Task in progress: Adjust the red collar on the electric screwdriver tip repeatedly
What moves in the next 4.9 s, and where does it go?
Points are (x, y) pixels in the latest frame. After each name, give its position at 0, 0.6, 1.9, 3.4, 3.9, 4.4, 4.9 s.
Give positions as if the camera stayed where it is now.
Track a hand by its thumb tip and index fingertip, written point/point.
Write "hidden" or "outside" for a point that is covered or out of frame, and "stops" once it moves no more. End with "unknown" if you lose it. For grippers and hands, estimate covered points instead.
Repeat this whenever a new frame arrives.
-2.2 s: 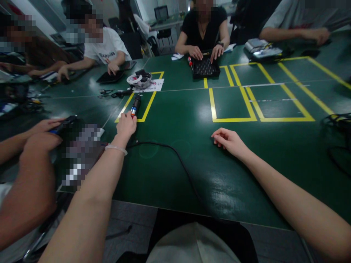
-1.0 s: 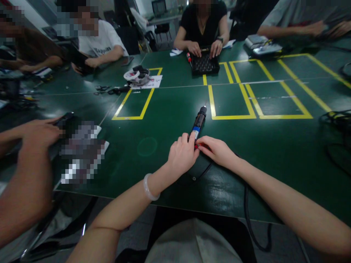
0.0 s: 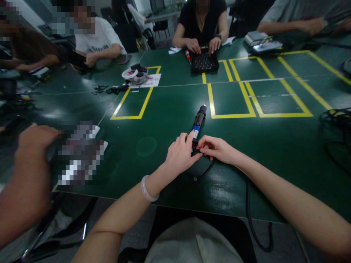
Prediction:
black and blue corded electric screwdriver: (197, 129) (197, 128) (134, 109) (174, 121) (199, 129) stops
left hand: (199, 153)/(195, 133) (201, 153)/(195, 133) (139, 119)/(132, 111) (175, 136)/(171, 126) (200, 151)/(197, 134) stops
right hand: (199, 151)/(199, 149) (200, 151)/(201, 150) (214, 132)/(212, 133) (205, 139)/(204, 141) (198, 146)/(198, 146) (200, 148)/(200, 145) (198, 150)/(201, 148)

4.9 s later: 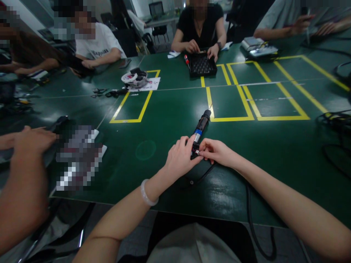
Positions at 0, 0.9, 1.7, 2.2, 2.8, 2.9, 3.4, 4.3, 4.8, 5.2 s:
black and blue corded electric screwdriver: (199, 132) (162, 119) (127, 110) (126, 110) (152, 120) (164, 123) (199, 131) stops
left hand: (201, 156)/(196, 137) (164, 136)/(158, 123) (132, 119)/(123, 111) (128, 117)/(123, 113) (154, 131)/(149, 126) (166, 137)/(161, 129) (198, 149)/(195, 137) (198, 155)/(196, 136) (200, 156)/(197, 136) (200, 152)/(196, 136)
right hand: (198, 154)/(201, 152) (209, 139)/(208, 135) (208, 140)/(207, 137) (208, 140)/(206, 138) (208, 139)/(206, 138) (206, 140)/(204, 140) (199, 148)/(196, 147) (200, 152)/(202, 151) (200, 153)/(202, 152) (202, 151)/(202, 148)

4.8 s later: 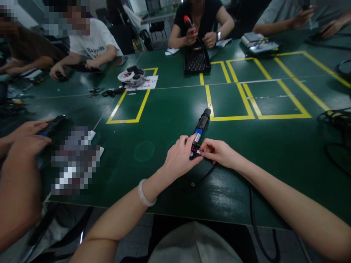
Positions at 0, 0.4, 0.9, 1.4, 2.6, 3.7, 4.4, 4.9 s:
black and blue corded electric screwdriver: (199, 131) (199, 131) (187, 128) (145, 115) (126, 112) (199, 132) stops
left hand: (200, 157)/(196, 137) (199, 153)/(195, 136) (186, 149)/(184, 130) (148, 129)/(142, 117) (129, 119)/(123, 119) (202, 154)/(197, 134) stops
right hand: (200, 154)/(202, 153) (201, 152)/(202, 149) (214, 135)/(212, 136) (211, 136)/(212, 137) (210, 138)/(210, 140) (200, 149)/(202, 149) (202, 153)/(202, 150) (201, 154)/(203, 153)

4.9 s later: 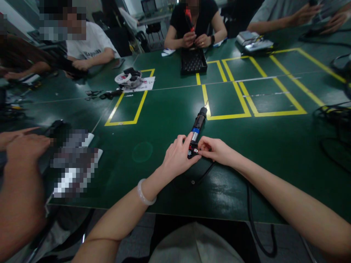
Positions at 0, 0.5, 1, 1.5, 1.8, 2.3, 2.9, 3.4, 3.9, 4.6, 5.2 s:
black and blue corded electric screwdriver: (196, 131) (190, 129) (143, 114) (127, 111) (126, 112) (151, 119) (195, 131) (194, 131) (195, 131) (195, 131) (173, 127)
left hand: (198, 156)/(193, 133) (190, 152)/(187, 132) (145, 129)/(139, 117) (134, 122)/(122, 113) (128, 118)/(123, 115) (154, 130)/(148, 125) (198, 152)/(193, 135) (198, 154)/(193, 134) (198, 156)/(193, 134) (198, 152)/(193, 134) (174, 146)/(170, 129)
right hand: (198, 153)/(201, 151) (209, 136)/(208, 137) (209, 137)/(209, 139) (208, 137)/(208, 139) (208, 137)/(208, 139) (208, 135)/(209, 140) (197, 149)/(197, 149) (198, 146)/(201, 149) (197, 153)/(199, 152) (198, 152)/(198, 148) (209, 135)/(209, 136)

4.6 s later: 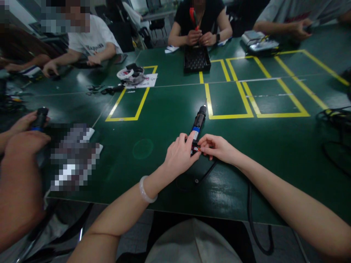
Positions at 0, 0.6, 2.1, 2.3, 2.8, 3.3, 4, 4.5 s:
black and blue corded electric screwdriver: (196, 129) (174, 124) (131, 112) (145, 117) (185, 127) (196, 129) stops
left hand: (199, 151)/(195, 132) (175, 144)/(171, 126) (134, 121)/(128, 116) (148, 127)/(142, 121) (188, 145)/(184, 131) (197, 154)/(194, 133) stops
right hand: (199, 151)/(199, 147) (210, 133)/(210, 135) (208, 137)/(208, 139) (208, 136)/(208, 138) (199, 146)/(195, 141) (199, 144)/(203, 148) (198, 152)/(199, 149) (200, 151)/(200, 151)

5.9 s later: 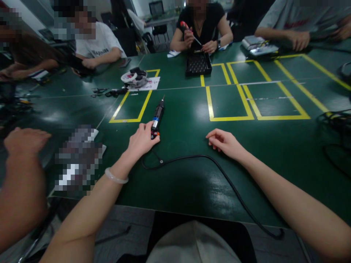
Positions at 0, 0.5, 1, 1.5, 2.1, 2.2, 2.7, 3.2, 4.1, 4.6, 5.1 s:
black and blue corded electric screwdriver: (157, 119) (130, 111) (131, 112) (145, 118) (196, 130) (200, 131) (200, 130) (200, 131) (200, 130) (200, 130) (167, 123)
left hand: (159, 136)/(153, 123) (135, 124)/(127, 113) (137, 123)/(127, 114) (150, 129)/(143, 121) (196, 147)/(194, 133) (199, 149)/(197, 134) (202, 153)/(198, 134) (202, 154)/(198, 134) (204, 154)/(199, 134) (201, 152)/(198, 134) (167, 141)/(163, 126)
right hand: (209, 140)/(207, 139) (208, 141)/(207, 141) (207, 141)/(206, 142) (207, 140)/(205, 141) (201, 148)/(196, 144) (201, 149)/(199, 147) (203, 145)/(208, 148) (203, 152)/(203, 148) (202, 153)/(204, 151) (209, 139)/(210, 137) (215, 133)/(214, 134)

